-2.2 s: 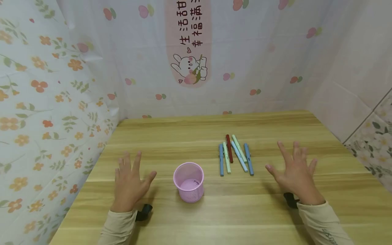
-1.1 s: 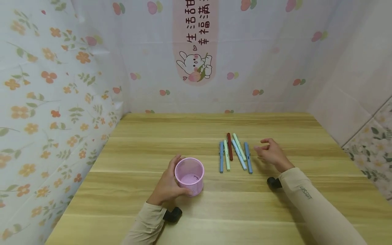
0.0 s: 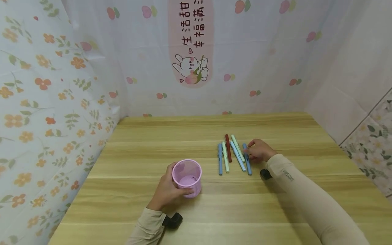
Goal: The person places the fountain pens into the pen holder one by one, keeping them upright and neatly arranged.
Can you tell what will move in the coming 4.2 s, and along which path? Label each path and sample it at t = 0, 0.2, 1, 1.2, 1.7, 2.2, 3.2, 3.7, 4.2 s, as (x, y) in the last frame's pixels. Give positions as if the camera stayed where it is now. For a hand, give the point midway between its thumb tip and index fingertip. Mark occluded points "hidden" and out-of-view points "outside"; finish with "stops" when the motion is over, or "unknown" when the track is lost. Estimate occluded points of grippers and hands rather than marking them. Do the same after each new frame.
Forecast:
dark blue fountain pen: (247, 159) (247, 159) (247, 160) (248, 159) (246, 155) (243, 152) (236, 149) (233, 148) (231, 147)
right hand: (249, 150) (248, 151) (248, 153) (249, 152) (247, 148) (245, 144) (238, 140) (235, 139) (232, 138)

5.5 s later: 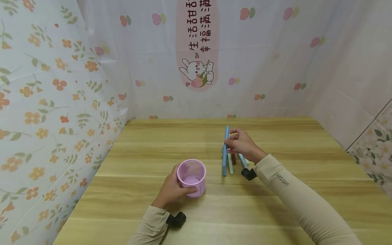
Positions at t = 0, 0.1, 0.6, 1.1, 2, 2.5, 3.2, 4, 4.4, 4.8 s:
dark blue fountain pen: (225, 146) (225, 146) (222, 147) (218, 148) (208, 147) (205, 148) (187, 168) stops
right hand: (229, 137) (229, 137) (225, 138) (221, 139) (213, 137) (210, 140) (209, 145) (225, 138) (232, 137) (239, 139)

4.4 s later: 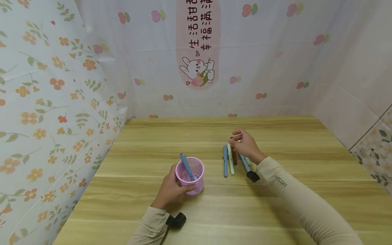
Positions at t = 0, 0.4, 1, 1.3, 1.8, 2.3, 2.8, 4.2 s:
right hand: (233, 137) (240, 139) (245, 140) (246, 142) (246, 147) (247, 149) (249, 148) (249, 138)

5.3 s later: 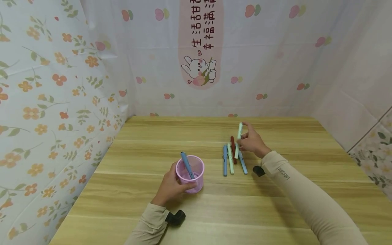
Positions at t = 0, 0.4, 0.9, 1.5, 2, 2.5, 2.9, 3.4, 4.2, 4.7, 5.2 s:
pale green fountain pen: (238, 141) (235, 140) (232, 139) (226, 139) (222, 139) (216, 141) (211, 143) (208, 142) (202, 148) (182, 171) (182, 171)
right hand: (242, 131) (239, 130) (237, 129) (230, 128) (226, 128) (220, 131) (216, 132) (213, 131) (207, 136) (202, 144) (208, 143)

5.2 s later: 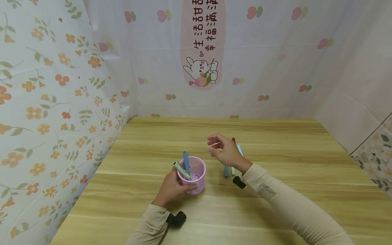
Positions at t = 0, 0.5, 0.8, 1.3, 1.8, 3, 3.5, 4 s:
right hand: (210, 144) (219, 142) (223, 144) (230, 145) (236, 148) (242, 154) (243, 154) (243, 150)

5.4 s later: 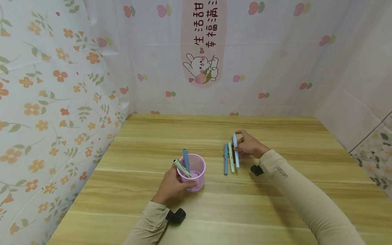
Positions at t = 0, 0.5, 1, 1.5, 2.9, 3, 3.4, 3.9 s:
light blue fountain pen: (236, 150) (233, 151) (228, 149) (225, 148) (214, 145) (214, 144) (210, 145) (208, 144)
right hand: (237, 141) (233, 140) (229, 138) (227, 137) (218, 133) (218, 132) (215, 133) (213, 133)

